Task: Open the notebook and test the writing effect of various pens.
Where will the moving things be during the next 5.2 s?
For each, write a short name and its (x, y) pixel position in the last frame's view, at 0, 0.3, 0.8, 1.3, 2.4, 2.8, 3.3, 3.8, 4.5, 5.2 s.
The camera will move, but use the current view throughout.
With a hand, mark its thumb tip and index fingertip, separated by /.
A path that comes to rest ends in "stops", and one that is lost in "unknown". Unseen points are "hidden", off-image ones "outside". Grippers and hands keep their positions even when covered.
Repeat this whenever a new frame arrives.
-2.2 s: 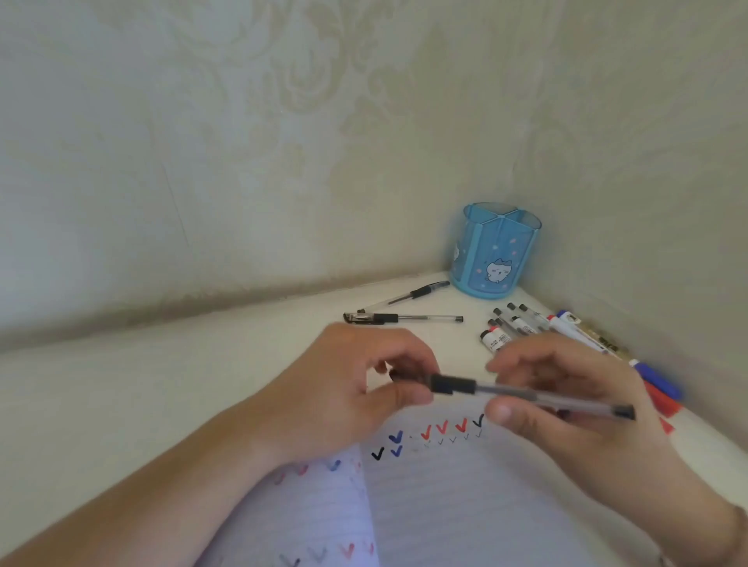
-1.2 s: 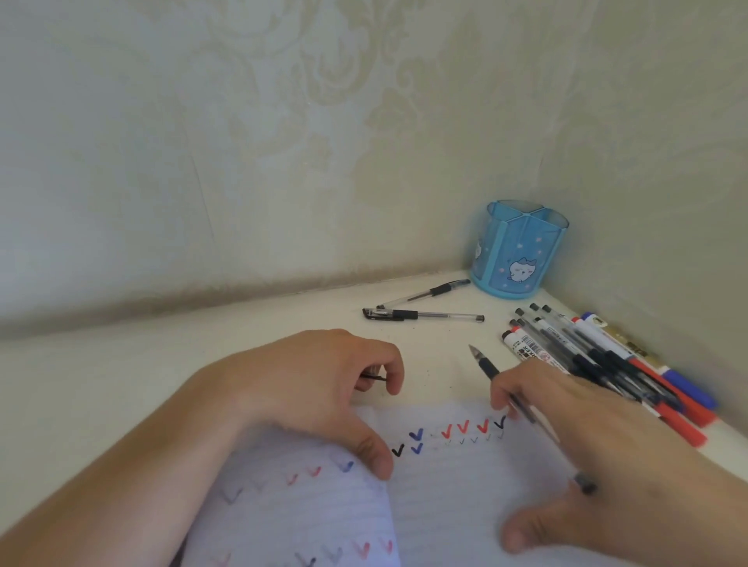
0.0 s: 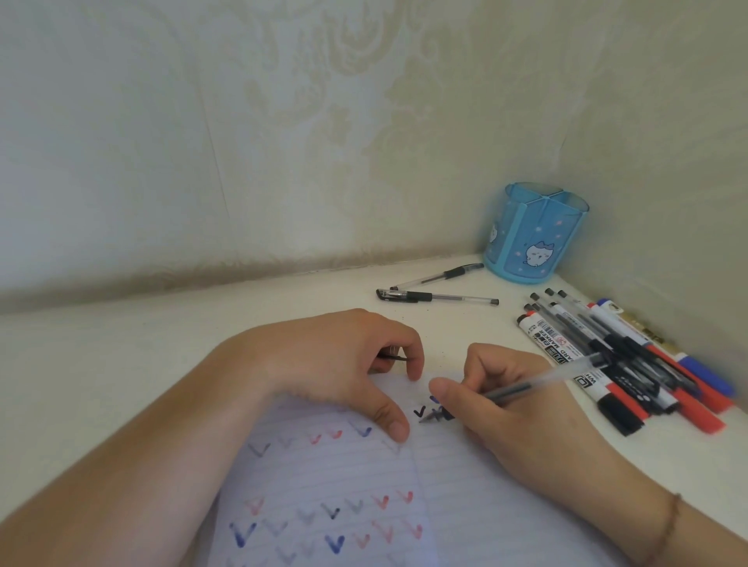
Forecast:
clear gel pen with black grip: (514, 389) (516, 389) (585, 362) (550, 347) (618, 316) hidden hidden hidden hidden hidden
clear gel pen with black grip: (437, 298) (437, 298) (437, 298) (437, 298) (440, 296) (462, 282) (568, 385) (590, 367) (530, 380) (578, 364)
left hand: (420, 438)/(424, 376) (422, 437)/(426, 375) (418, 338)/(434, 322) (449, 339)/(460, 327) (417, 332)/(412, 307) (394, 288)/(422, 271) (480, 357)/(485, 381) (434, 345)/(446, 350) (421, 375)/(447, 353) (434, 342)/(455, 318)
right hand: (429, 379)/(477, 406) (435, 384)/(482, 410) (527, 366)/(519, 352) (528, 347)/(495, 331) (617, 333)/(639, 327) (544, 331)/(554, 321) (507, 359)/(508, 377) (508, 353)/(507, 366) (449, 381)/(496, 402) (521, 347)/(520, 341)

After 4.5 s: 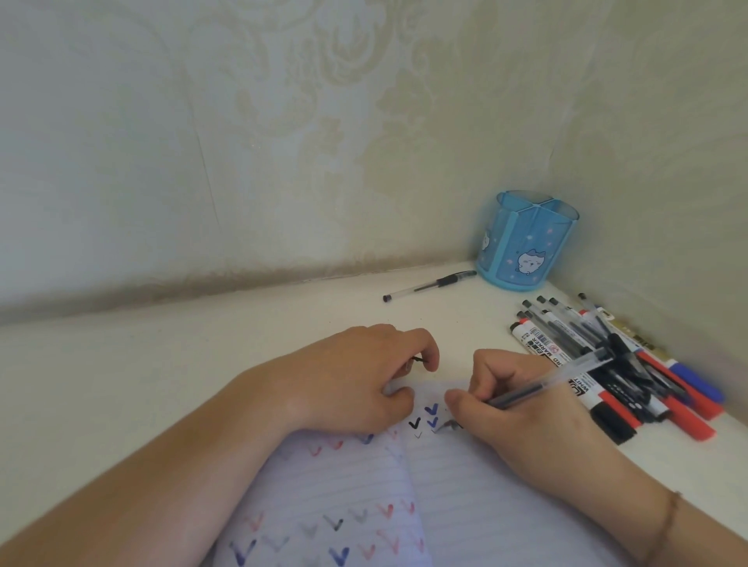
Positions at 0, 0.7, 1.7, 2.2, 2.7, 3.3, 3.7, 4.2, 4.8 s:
clear gel pen with black grip: (524, 392) (571, 377) (537, 378) (542, 362) (626, 316) hidden hidden hidden hidden
clear gel pen with black grip: (430, 285) (430, 285) (430, 285) (430, 285) (430, 285) (421, 290) (501, 340) (582, 405) (584, 421)
left hand: (415, 386)/(441, 364) (427, 353)/(448, 329) (435, 342)/(467, 325) (448, 340)/(485, 295) (416, 352)/(409, 310) (403, 324)/(403, 307) (478, 332)/(485, 268) (483, 381)/(474, 393) (490, 389)/(437, 419)
right hand: (442, 392)/(491, 414) (514, 358)/(513, 354) (484, 378)/(483, 363) (506, 377)/(484, 345) (616, 335)/(652, 338) (566, 323)/(574, 312) (489, 356)/(495, 356) (501, 396)/(492, 392) (488, 409)/(484, 406)

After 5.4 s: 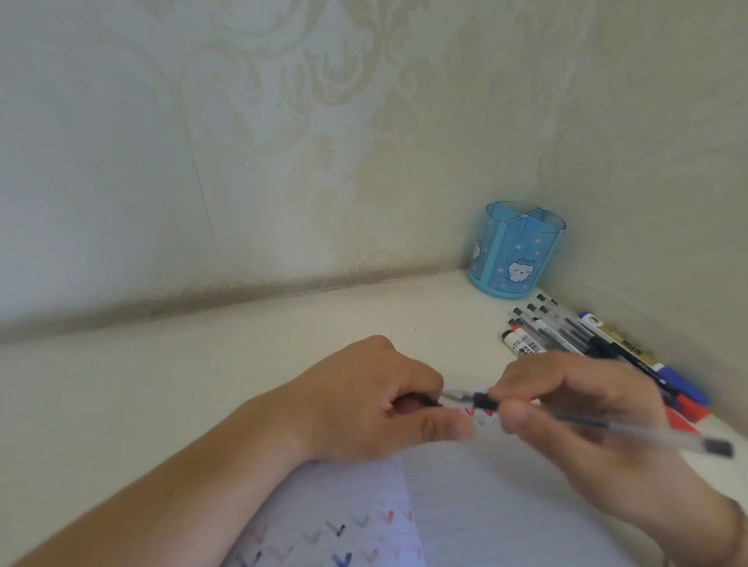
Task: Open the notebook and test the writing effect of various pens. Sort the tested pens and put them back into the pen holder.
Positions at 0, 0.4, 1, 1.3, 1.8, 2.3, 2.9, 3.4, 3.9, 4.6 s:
clear gel pen with black grip: (588, 422) (559, 399) (533, 396) (546, 387) (574, 379) (547, 371) (610, 292) (608, 332) hidden hidden
blue and white notebook: (409, 493) (409, 493) (409, 493) (409, 493) (409, 493) (409, 493) (409, 493) (409, 493) (416, 513) (463, 481)
left hand: (471, 414)/(396, 411) (421, 338)/(457, 315) (425, 344)/(461, 319) (440, 367)/(463, 322) (450, 362)/(464, 342) (470, 371)/(503, 286) (467, 417)/(484, 326) (442, 406)/(445, 361) (353, 368)/(347, 379) (556, 505)/(521, 464)
right hand: (505, 397)/(499, 404) (457, 392)/(485, 406) (451, 400)/(497, 424) (454, 386)/(497, 409) (519, 374)/(517, 372) (506, 379)/(502, 372) (595, 301)/(622, 268) (588, 344)/(611, 358) (560, 343)/(572, 357) (556, 351)/(558, 348)

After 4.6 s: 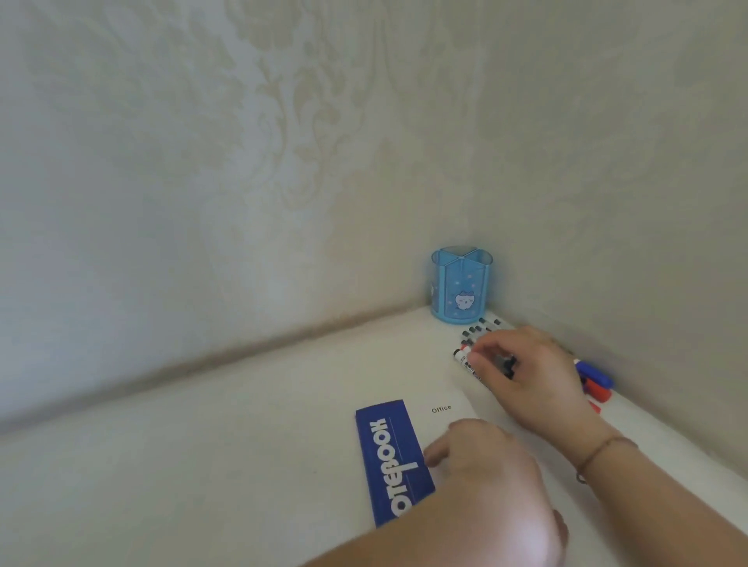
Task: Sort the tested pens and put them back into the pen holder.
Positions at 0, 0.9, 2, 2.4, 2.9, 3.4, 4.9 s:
blue and white notebook: (421, 468) (178, 413) (187, 404) stops
blue pen holder: (460, 285) (455, 286) (381, 368) (381, 371) (383, 371) (388, 376) (387, 378)
white marker with black cap: (468, 376) (468, 376) (468, 376) (485, 376) (495, 311) (412, 334) (417, 345)
left hand: (494, 479)/(473, 454) (157, 461)/(166, 440) (341, 310)/(362, 298) (324, 309)/(355, 309) (348, 321)/(367, 312) (357, 322)/(376, 312) (355, 327)/(370, 321)
right hand: (471, 359)/(472, 356) (454, 299)/(465, 265) (420, 370)/(433, 332) (489, 402)/(517, 388) (507, 290)/(515, 301) (422, 321)/(432, 300) (535, 385)/(526, 379)

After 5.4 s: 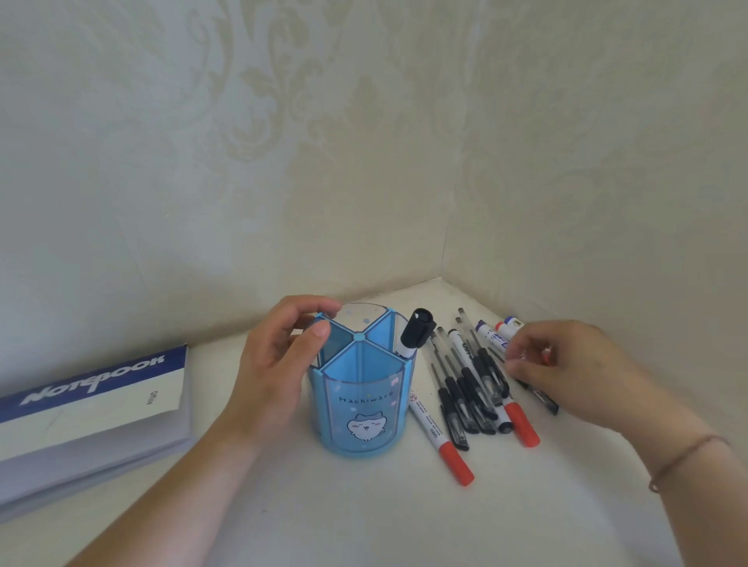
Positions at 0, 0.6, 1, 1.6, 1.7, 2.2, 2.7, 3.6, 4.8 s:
white marker with black ends: (479, 379) (479, 379) (479, 379) (512, 320) (527, 290) (449, 286) (335, 313) stops
thick red-capped marker: (510, 406) (510, 406) (510, 406) (510, 406) (510, 406) (510, 406) (510, 406) (533, 284) (386, 350)
red-capped marker with red label: hidden (538, 350) (546, 364) (546, 364) (546, 364) (546, 364) (546, 364) (546, 364) (534, 277)
left hand: (325, 324)/(343, 313) (328, 332)/(347, 310) (328, 334)/(347, 311) (331, 332)/(350, 308) (325, 326)/(346, 305) (325, 322)/(344, 303) (310, 310)/(337, 296) (323, 320)/(336, 288) (315, 309)/(334, 284)
right hand: (505, 366)/(513, 369) (573, 372)/(561, 367) (530, 363)/(537, 370) (527, 291)/(533, 297) (578, 255)/(565, 247) (503, 266)/(553, 248) (555, 333)/(539, 332) (610, 248)/(583, 247) (602, 245)/(621, 232)

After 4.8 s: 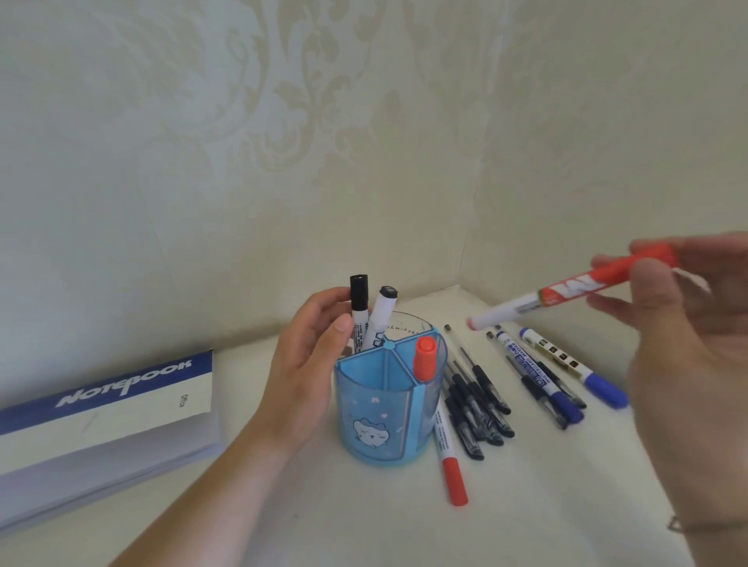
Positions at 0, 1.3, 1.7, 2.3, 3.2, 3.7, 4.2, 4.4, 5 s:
red-capped marker with red label: (573, 288) (345, 320) stops
slim white marker with red cap: (448, 452) (543, 298) (409, 296) stops
blue-capped marker with blue label: (538, 375) (538, 375) (538, 375) (568, 292) (405, 300) stops
blue-capped marker with gold label: (573, 367) (573, 367) (573, 367) (573, 367) (572, 364) (511, 303) (428, 318) stops
clear gel pen with black grip: hidden hidden hidden (472, 406) (472, 406) (472, 406) (470, 398) (471, 400) (592, 316)
left hand: (348, 317)/(362, 291) (335, 308)/(360, 287) (306, 297)/(351, 286) (317, 296)/(371, 288) (306, 295)/(371, 292) (310, 298)/(357, 265) (353, 318)/(366, 257) (351, 312)/(362, 258) (349, 309)/(358, 273)
right hand: (641, 256)/(656, 243) (608, 268)/(640, 249) (561, 356)/(564, 356) (644, 260)/(647, 237) (595, 394)/(597, 386) (550, 290)/(595, 264) (462, 405)/(492, 413) (470, 401)/(501, 412) (709, 270)/(670, 263)

